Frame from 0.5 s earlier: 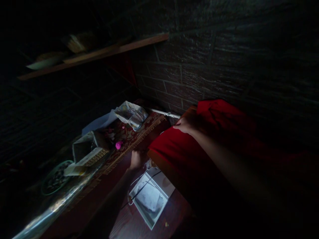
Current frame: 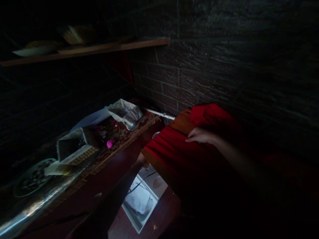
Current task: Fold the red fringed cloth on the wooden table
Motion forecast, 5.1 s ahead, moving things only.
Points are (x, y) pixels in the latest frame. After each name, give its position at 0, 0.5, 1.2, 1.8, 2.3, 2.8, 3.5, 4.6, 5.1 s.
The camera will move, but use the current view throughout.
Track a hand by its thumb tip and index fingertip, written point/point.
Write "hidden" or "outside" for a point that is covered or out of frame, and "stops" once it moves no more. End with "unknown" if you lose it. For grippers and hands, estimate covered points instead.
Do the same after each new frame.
red fringed cloth: (214, 179) (236, 196) (260, 214) (267, 231) (259, 219) (284, 236) outside outside outside
right hand: (185, 141)/(187, 143) (189, 149)/(188, 143) (218, 225)/(217, 212) outside outside outside outside unknown

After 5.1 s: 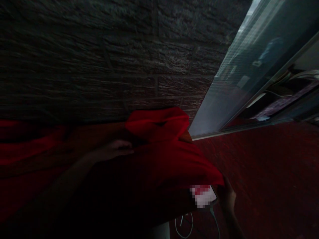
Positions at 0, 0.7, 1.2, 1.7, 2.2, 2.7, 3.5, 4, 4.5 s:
red fringed cloth: (110, 186) (77, 205) (67, 210) (71, 207) (82, 199) (90, 195) (107, 179) (134, 167) (137, 169)
left hand: (135, 152)/(131, 156) (135, 156)/(130, 160) (132, 155)/(134, 158) (132, 155)/(132, 157) (135, 154)/(135, 157) (136, 154)/(136, 157) (158, 144)/(151, 146) (195, 147)/(192, 145) (193, 146)/(193, 145)
right hand: (220, 186)/(221, 176) (183, 154)/(177, 145) (150, 150)/(152, 150) (163, 155)/(164, 151) (180, 152)/(189, 152) (186, 150)/(188, 146) (194, 153)/(199, 151) (198, 140)/(200, 140) (204, 174)/(200, 176)

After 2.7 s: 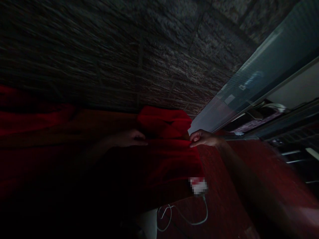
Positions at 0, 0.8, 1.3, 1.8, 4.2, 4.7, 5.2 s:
red fringed cloth: (102, 176) (121, 163) (143, 156) (142, 159) (143, 162) (145, 159) (146, 162)
left hand: (148, 145)/(144, 148) (169, 139)/(161, 140) (197, 146)/(193, 145) (193, 146)/(193, 145) (197, 146)/(195, 146) (194, 143)/(195, 143) (209, 138)/(205, 137)
right hand: (190, 147)/(190, 144) (196, 151)/(198, 150) (200, 141)/(199, 142) (198, 170)/(194, 171) (199, 166)/(191, 165) (200, 162)/(191, 161) (215, 160)/(214, 161)

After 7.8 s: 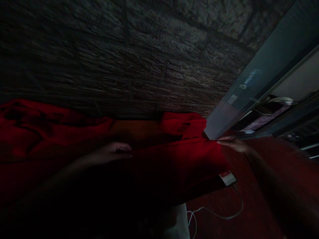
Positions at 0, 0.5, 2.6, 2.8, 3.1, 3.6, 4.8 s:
red fringed cloth: (137, 173) (143, 171) (145, 171) stops
right hand: (218, 142)/(216, 141) (210, 147)/(206, 142) (225, 140)/(224, 140) (219, 136)/(219, 138) (215, 139)/(214, 141) (222, 145)/(217, 143) (223, 138)/(220, 135)

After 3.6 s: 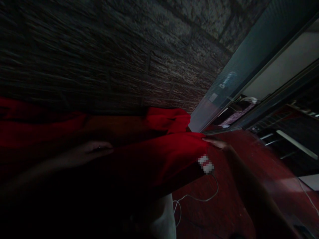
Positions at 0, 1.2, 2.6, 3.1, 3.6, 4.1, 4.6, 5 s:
red fringed cloth: (129, 169) (128, 169) (102, 161) (26, 202) outside (67, 186) (81, 180) (82, 191)
left hand: (114, 149)/(115, 154) (113, 149)/(115, 153) (93, 131)/(94, 132) unknown
right hand: (203, 139)/(199, 138) (204, 133)/(201, 130) (194, 133)/(193, 133) (161, 128)/(157, 123) (161, 138)/(164, 132) (150, 165)/(156, 155) (151, 160)/(153, 160) (174, 181)/(174, 178)

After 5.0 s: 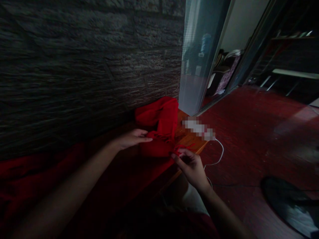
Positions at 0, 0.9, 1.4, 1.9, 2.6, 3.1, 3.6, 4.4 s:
red fringed cloth: (102, 193) (110, 195) (109, 195) (108, 197) (112, 196) (115, 197) (115, 195) (115, 193)
left hand: (154, 140)/(156, 138) (159, 145)/(156, 146) (157, 146)/(158, 140) (146, 154)/(148, 153) (155, 139)/(154, 141) (156, 139)/(157, 142) (156, 139)/(157, 141) (153, 143)/(153, 145)
right hand: (173, 157)/(175, 155) (174, 170)/(176, 178) (175, 170)/(179, 178) (167, 184)/(164, 187) (172, 155)/(172, 158) (173, 159)/(174, 157) (172, 160)/(175, 157) (172, 159)/(179, 157)

